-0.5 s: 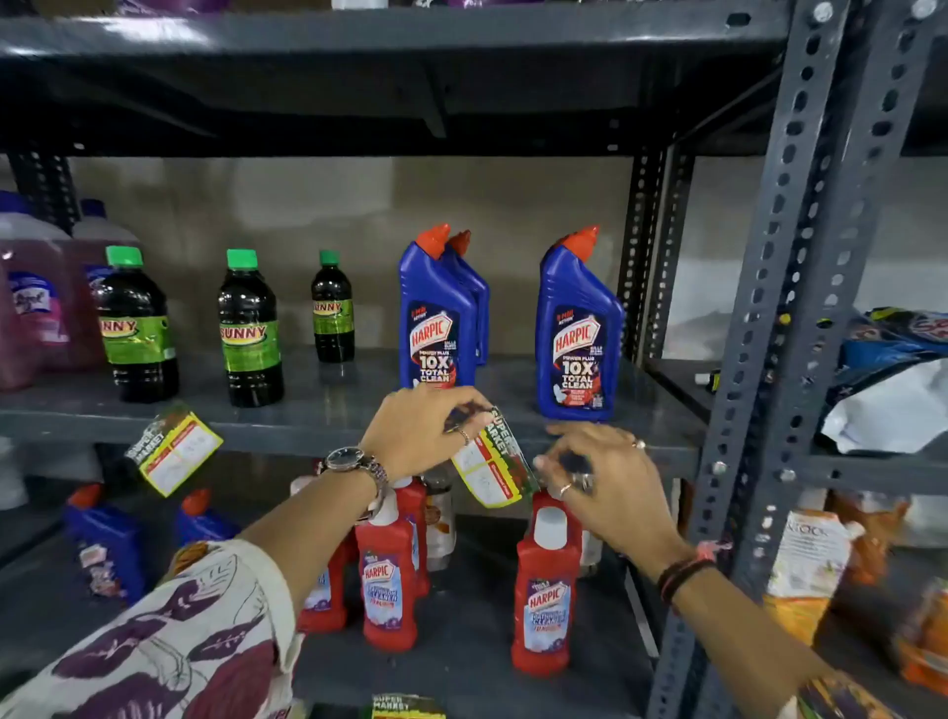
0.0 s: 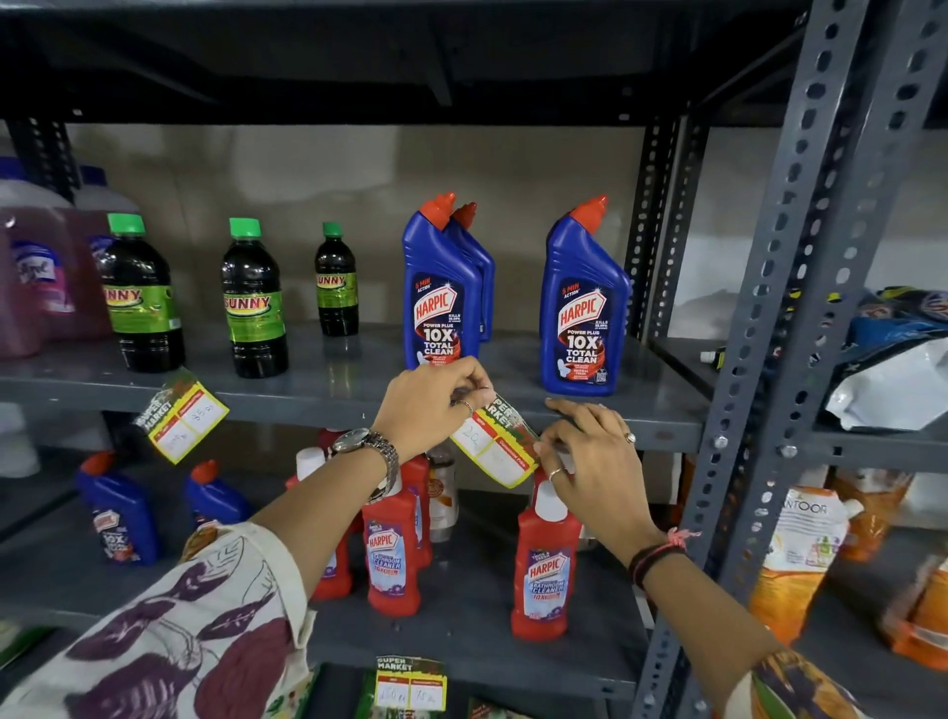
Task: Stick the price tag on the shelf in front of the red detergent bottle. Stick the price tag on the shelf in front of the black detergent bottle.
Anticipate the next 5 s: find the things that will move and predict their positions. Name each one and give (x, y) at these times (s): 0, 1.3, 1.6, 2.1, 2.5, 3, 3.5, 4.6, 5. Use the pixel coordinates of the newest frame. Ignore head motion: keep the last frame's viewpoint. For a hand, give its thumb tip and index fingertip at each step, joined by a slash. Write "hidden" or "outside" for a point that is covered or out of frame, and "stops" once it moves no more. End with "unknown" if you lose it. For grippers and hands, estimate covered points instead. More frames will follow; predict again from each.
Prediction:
yellow supermarket price tag marked 120/99: (496, 442) (512, 448) stops
left hand: (491, 392)/(484, 390) (492, 413)/(469, 414) (500, 414)/(472, 400) (369, 410)/(375, 398) (146, 383)/(153, 373) (130, 424)/(139, 422) (114, 389)/(119, 389) (127, 390)/(120, 393) (143, 383)/(120, 381)
right hand: (541, 447)/(546, 444) (533, 423)/(557, 414) (533, 422)/(555, 411) (564, 393)/(558, 383) (326, 379)/(321, 368) (173, 378)/(183, 360) (213, 390)/(195, 384) (201, 397)/(191, 402) (164, 388)/(193, 379)

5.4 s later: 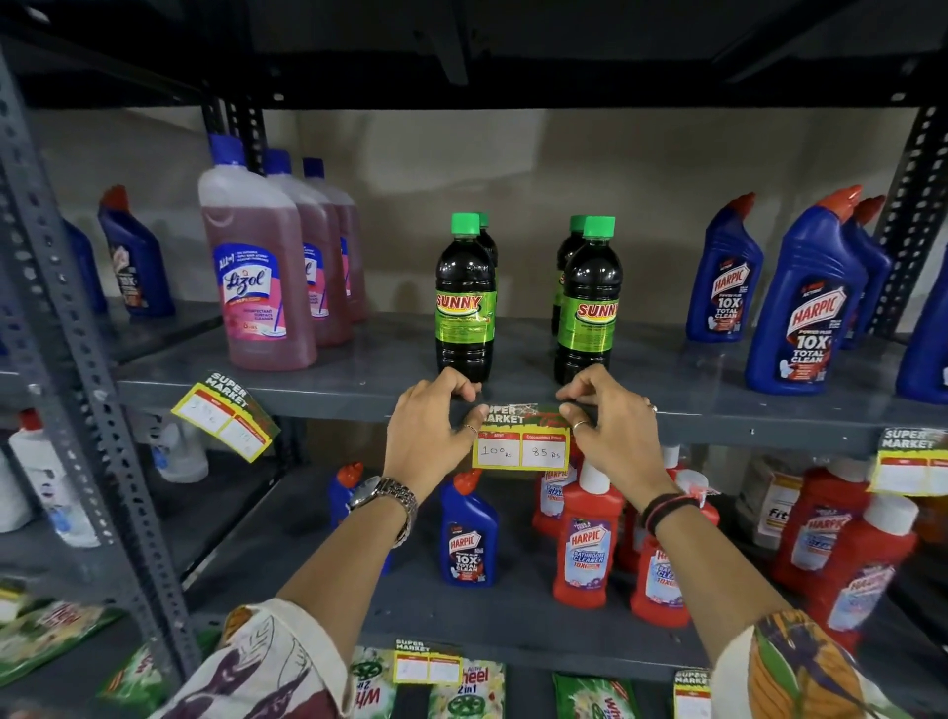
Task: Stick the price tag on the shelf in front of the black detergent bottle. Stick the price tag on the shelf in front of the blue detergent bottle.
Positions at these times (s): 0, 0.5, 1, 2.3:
yellow supermarket price tag marked 100/85: (521, 440) (558, 441) stops
left hand: (482, 409)/(467, 402) (264, 368)/(269, 360) (209, 380)/(216, 373) (208, 395)/(201, 394)
right hand: (569, 409)/(571, 398) (409, 399)/(406, 386) (265, 437)/(277, 433) (280, 404)/(279, 403)

